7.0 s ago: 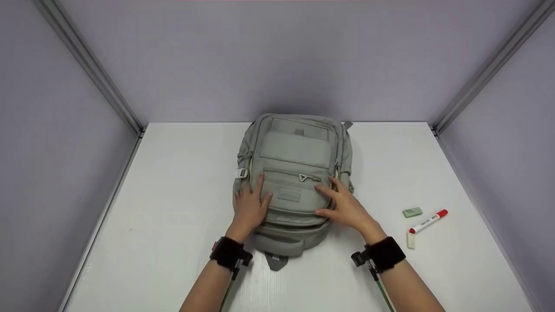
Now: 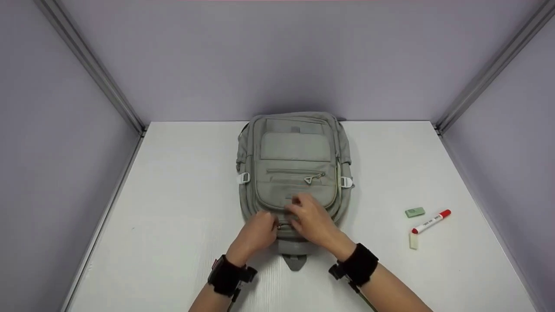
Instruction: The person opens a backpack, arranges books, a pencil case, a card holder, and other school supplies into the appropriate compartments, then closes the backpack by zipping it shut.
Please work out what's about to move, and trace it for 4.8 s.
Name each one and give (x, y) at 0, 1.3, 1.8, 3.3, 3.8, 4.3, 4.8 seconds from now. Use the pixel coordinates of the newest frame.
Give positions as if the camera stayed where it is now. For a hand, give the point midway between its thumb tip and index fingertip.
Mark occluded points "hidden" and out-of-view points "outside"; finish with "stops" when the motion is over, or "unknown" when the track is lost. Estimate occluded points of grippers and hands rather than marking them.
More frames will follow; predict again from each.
left hand: (274, 228) (276, 219) (276, 222) (295, 223) (299, 223) (298, 225) (298, 228)
right hand: (285, 214) (284, 225) (291, 226) (328, 224) (334, 222) (347, 208) (349, 191)

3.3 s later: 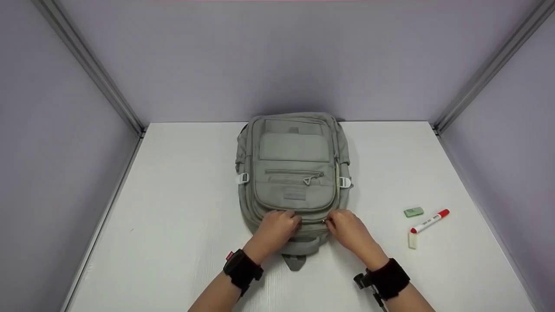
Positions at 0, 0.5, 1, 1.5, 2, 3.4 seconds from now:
right hand: (327, 224) (333, 222) (346, 208) (347, 191) (348, 184) (345, 156)

